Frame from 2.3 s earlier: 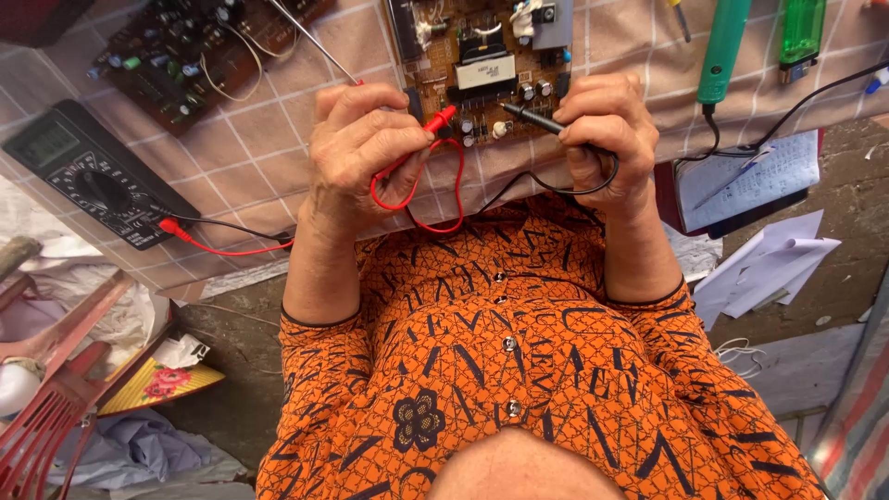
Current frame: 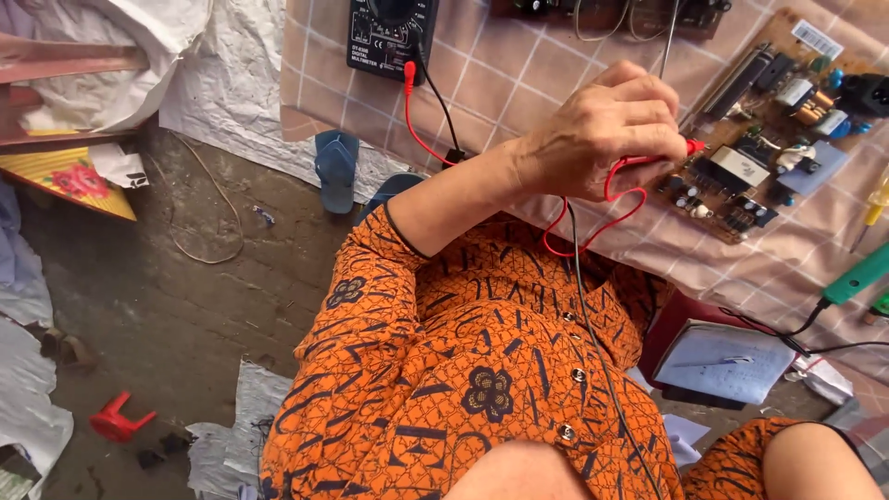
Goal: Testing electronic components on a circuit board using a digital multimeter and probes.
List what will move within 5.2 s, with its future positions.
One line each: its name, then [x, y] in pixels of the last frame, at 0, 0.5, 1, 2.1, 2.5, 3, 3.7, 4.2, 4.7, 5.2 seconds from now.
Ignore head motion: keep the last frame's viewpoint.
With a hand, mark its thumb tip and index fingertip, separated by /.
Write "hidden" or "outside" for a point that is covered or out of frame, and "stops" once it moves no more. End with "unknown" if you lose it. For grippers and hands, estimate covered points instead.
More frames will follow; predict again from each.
red multimeter probe: [664, 153] [652, 147] [710, 159] [738, 137] [737, 144] [736, 149] [731, 152] [732, 141] [716, 137] [708, 151]
black multimeter probe: hidden hidden [863, 236] outside [887, 239] [885, 245] [883, 234] outside [888, 231] [865, 233]
left hand: [682, 153]/[679, 155] [669, 149]/[667, 154] [718, 163]/[717, 160] [737, 148]/[723, 142] [741, 150]/[721, 148] [739, 154]/[724, 153] [742, 158]/[713, 156] [739, 144]/[716, 146] [720, 133]/[709, 143] [696, 144]/[699, 156]

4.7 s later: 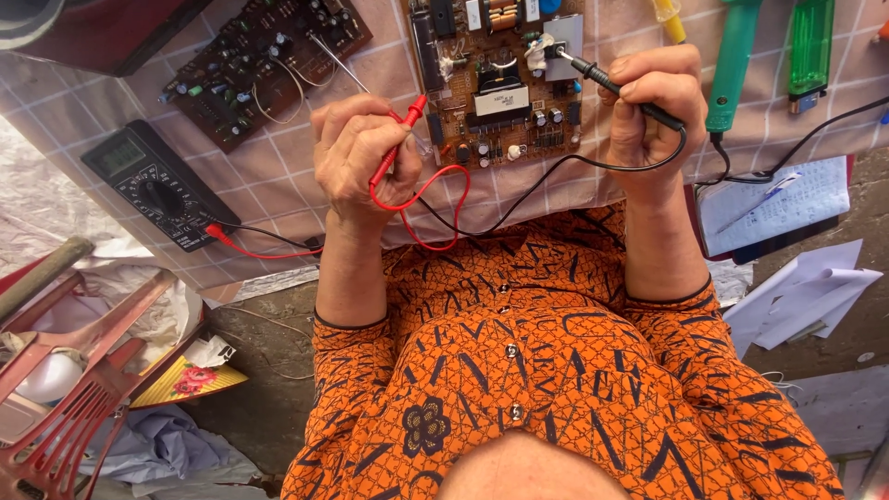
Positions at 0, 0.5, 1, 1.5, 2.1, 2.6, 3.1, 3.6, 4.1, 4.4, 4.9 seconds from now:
red multimeter probe: [403, 131] [415, 139] [424, 137] [423, 138] [423, 138] [432, 137] [430, 133] [425, 152] [426, 151] [431, 150] [441, 145]
black multimeter probe: [611, 86] [602, 98] [609, 89] [610, 91] [595, 106] [586, 109] [585, 103] [589, 111] [577, 117] stops
left hand: [401, 127]/[405, 138] [403, 141]/[408, 151] [428, 135]/[424, 144] [413, 145]/[422, 148] [416, 141]/[423, 147] [432, 142]/[430, 145] [428, 137]/[430, 143] [418, 152]/[422, 161] [423, 147]/[425, 159] [429, 145]/[432, 157] [440, 143]/[440, 151]
right hand: [629, 101]/[627, 97] [619, 96]/[621, 95] [640, 104]/[631, 93] [645, 102]/[626, 94] [627, 107]/[612, 101] [605, 106]/[595, 107] [607, 99]/[596, 111] [613, 107]/[601, 116] [600, 119]/[589, 116] stops

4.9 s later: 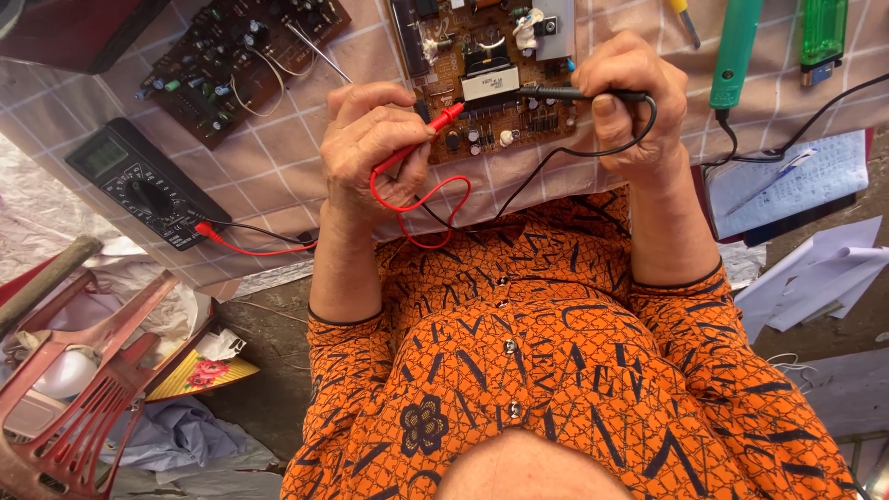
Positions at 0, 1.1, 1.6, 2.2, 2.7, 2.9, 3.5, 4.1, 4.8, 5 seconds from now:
red multimeter probe: [426, 132] [418, 143] [417, 139] [396, 151] [406, 148] [406, 147] [411, 148] [374, 118] [349, 50] [340, 42]
black multimeter probe: [571, 93] [588, 90] [606, 99] [612, 95] [615, 84] [615, 84] [620, 90] [654, 57] outside outside
left hand: [425, 130]/[426, 139] [409, 138]/[416, 152] [403, 141]/[413, 148] [388, 158]/[390, 161] [392, 154]/[400, 159] [391, 154]/[399, 159] [395, 158]/[403, 161] [376, 121]/[374, 128] [354, 51]/[364, 49] [341, 42]/[353, 39]
right hand: [601, 93]/[586, 87] [619, 79]/[605, 85] [644, 81]/[627, 90] [649, 75]/[632, 85] [655, 69]/[635, 75] [656, 67]/[639, 76] [661, 74]/[641, 81] [706, 62]/[691, 62] outside outside

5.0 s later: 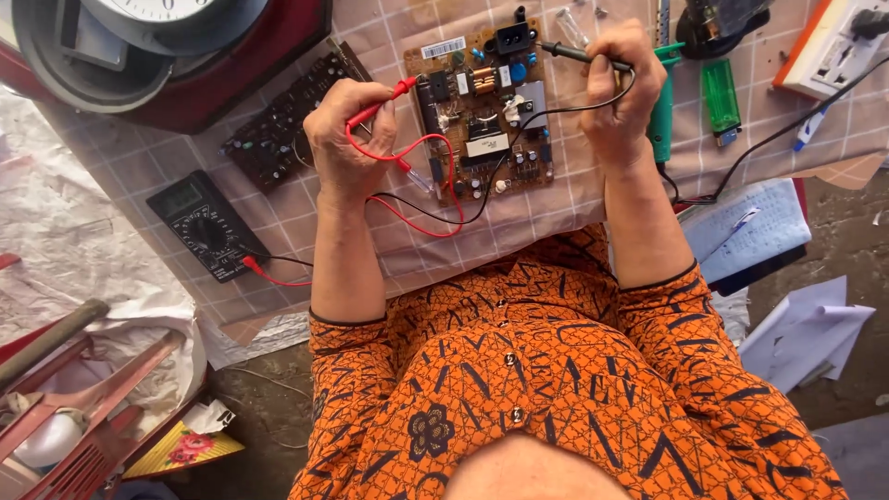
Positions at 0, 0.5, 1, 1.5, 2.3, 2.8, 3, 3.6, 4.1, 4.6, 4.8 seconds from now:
red multimeter probe: [383, 99] [388, 91] [398, 92] [408, 90] [416, 97] stops
black multimeter probe: [583, 56] [569, 60] [569, 59] [554, 61] [552, 66] [548, 69] stops
left hand: [384, 99]/[393, 97] [396, 90]/[396, 84] [408, 92]/[406, 92] [414, 95]/[412, 95] [421, 98]/[419, 99] [421, 99]/[421, 102] [424, 98]/[422, 103] [422, 100]/[420, 101] [419, 99]/[419, 105] [415, 100]/[417, 108] [417, 105]/[411, 109]
right hand: [602, 54]/[592, 59] [589, 63]/[582, 67] [592, 62]/[584, 69] [571, 63]/[566, 67] [565, 66]/[560, 70] [562, 71]/[556, 74] [563, 71]/[558, 75] [562, 70]/[556, 75] [569, 70]/[562, 77] [574, 66]/[565, 76] [568, 71]/[560, 78]

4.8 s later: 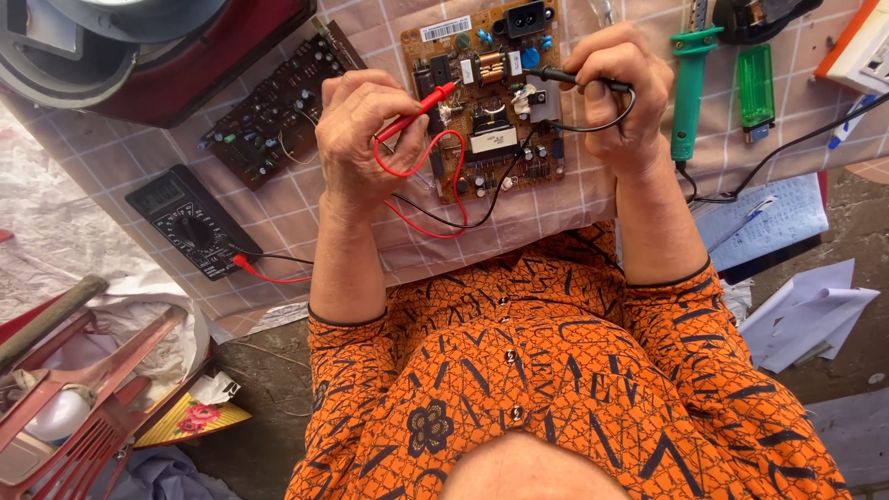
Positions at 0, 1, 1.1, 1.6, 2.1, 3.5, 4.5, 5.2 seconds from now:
red multimeter probe: [421, 106] [371, 106] [370, 101] [373, 108] [371, 109] [347, 111] [409, 159] [397, 69]
black multimeter probe: [571, 78] [573, 79] [574, 80] [577, 83] [576, 81] [561, 78] [558, 123] [586, 27]
left hand: [421, 108]/[415, 114] [377, 102]/[375, 104] [376, 97]/[374, 100] [374, 105]/[374, 112] [374, 107]/[373, 111] [353, 105]/[352, 113] [415, 158]/[411, 157] [403, 71]/[402, 67]
right hand: [592, 75]/[582, 80] [591, 78]/[584, 82] [592, 75]/[585, 82] [594, 81]/[586, 84] [596, 77]/[587, 82] [608, 74]/[597, 75] [540, 101]/[543, 86] [620, 5]/[600, 5]

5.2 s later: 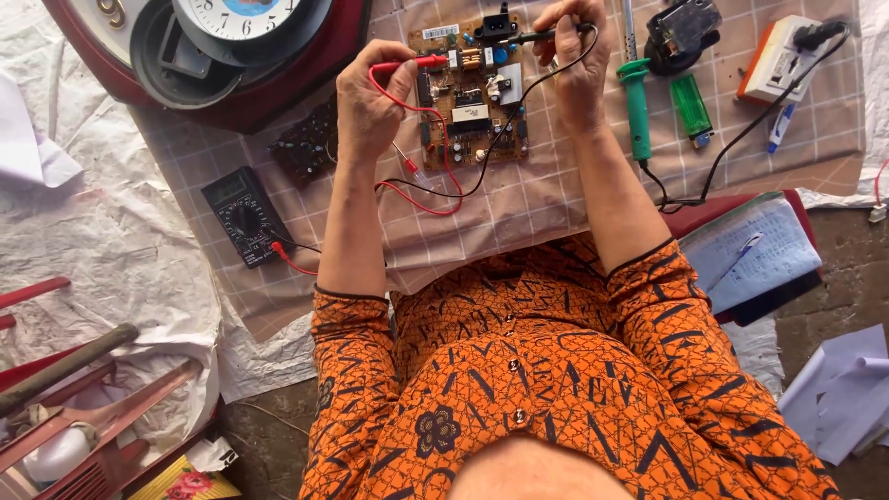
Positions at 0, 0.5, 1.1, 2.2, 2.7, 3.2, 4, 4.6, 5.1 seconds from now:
red multimeter probe: [413, 62] [421, 73] [395, 70] [412, 70] [416, 79] [418, 86] [406, 87] stops
black multimeter probe: [542, 35] [533, 35] [534, 35] [523, 43] stops
left hand: [417, 64]/[417, 62] [424, 74]/[424, 73] [397, 70]/[397, 74] [416, 70]/[415, 75] [422, 78]/[420, 83] [422, 84]/[418, 89] [409, 83]/[408, 89] stops
right hand: [562, 17]/[549, 20] [543, 23]/[535, 29] [544, 22]/[538, 28] [531, 30]/[529, 41] [528, 36]/[524, 43] [527, 38]/[523, 45] [541, 31]/[536, 36] stops

